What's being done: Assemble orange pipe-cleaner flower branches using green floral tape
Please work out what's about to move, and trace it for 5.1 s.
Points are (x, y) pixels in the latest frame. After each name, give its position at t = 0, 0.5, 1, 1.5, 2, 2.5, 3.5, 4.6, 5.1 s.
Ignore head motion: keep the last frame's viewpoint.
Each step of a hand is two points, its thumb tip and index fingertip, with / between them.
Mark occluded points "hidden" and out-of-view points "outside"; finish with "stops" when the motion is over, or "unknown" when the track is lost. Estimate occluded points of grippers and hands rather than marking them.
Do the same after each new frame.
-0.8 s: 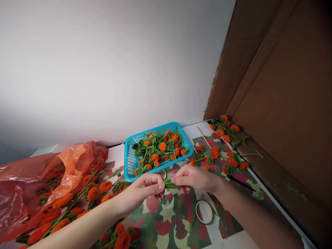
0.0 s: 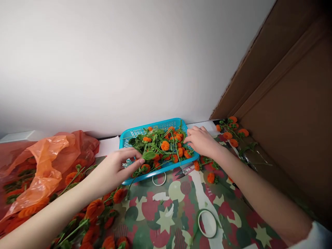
green floral tape roll: (207, 223) (207, 223) (207, 223) (207, 223) (207, 223) (207, 223) outside outside outside
left hand: (144, 164)/(142, 168) (136, 160)/(136, 154) (184, 160)/(192, 163) (183, 150)/(186, 147) (182, 154)/(182, 147) (169, 135)/(168, 134) outside outside outside
right hand: (188, 143)/(185, 146) (188, 137)/(190, 140) (192, 126)/(193, 128) (202, 130)/(201, 133) (200, 137)/(201, 140) (204, 150)/(196, 140) outside outside outside

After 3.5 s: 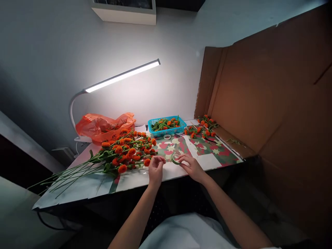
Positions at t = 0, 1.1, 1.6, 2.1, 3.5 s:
left hand: (164, 158)/(167, 158) (172, 160)/(172, 155) (174, 162)/(172, 162) (175, 164)/(175, 165) (72, 185)/(61, 163)
right hand: (181, 163)/(179, 164) (178, 164)/(177, 163) (174, 167)/(172, 161) (176, 161)/(173, 161) (176, 162)/(176, 162)

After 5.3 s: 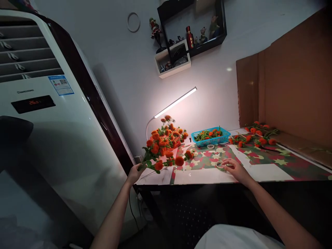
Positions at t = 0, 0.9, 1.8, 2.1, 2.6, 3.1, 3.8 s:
bunch of orange flower branches: hidden (174, 160) (170, 142) (151, 136) (153, 149) (188, 158) (194, 167)
right hand: (222, 165)/(222, 166) (223, 164)/(221, 165) (223, 164)/(222, 164) (224, 164)/(222, 165) (223, 164)/(223, 164) (186, 197)/(186, 189) (200, 217)/(197, 202)

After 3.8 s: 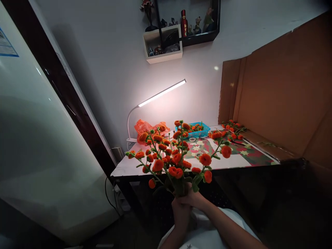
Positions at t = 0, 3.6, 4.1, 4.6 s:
bunch of orange flower branches: (176, 158) (158, 146) (158, 148) (157, 148)
left hand: (188, 198)/(189, 198) (138, 160)/(137, 161) (138, 161)/(138, 161) (138, 162)/(138, 156)

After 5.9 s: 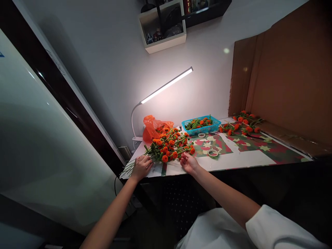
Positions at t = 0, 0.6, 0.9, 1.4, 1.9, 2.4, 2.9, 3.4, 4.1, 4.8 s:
single orange flower branch with two leaves: hidden hidden (158, 140) (157, 135) (192, 149) (199, 153) stops
left hand: (153, 163)/(153, 163) (146, 154)/(146, 157) (144, 152)/(145, 154) (141, 150)/(142, 152) (197, 183)/(197, 180) (207, 180)/(206, 178) (208, 184)/(208, 183) (195, 163)/(193, 157) (206, 174)/(206, 174) (207, 176)/(207, 177)
right hand: (184, 153)/(185, 153) (185, 153)/(185, 154) (187, 153)/(186, 153) (188, 156)/(188, 155) (202, 182)/(198, 177) (207, 189)/(207, 183) (205, 195)/(208, 200) (205, 194)/(204, 198) (206, 195)/(204, 199) (206, 196)/(205, 202)

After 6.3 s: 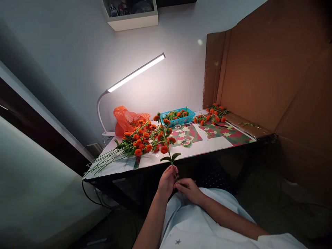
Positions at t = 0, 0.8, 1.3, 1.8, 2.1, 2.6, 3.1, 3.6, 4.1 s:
left hand: (174, 167)/(175, 169) (171, 165)/(173, 166) (173, 165)/(175, 164) (174, 165)/(174, 166) (172, 165)/(173, 165) (173, 165)/(175, 166) (169, 162)/(167, 158) (161, 159)/(163, 162) (167, 163)/(170, 163)

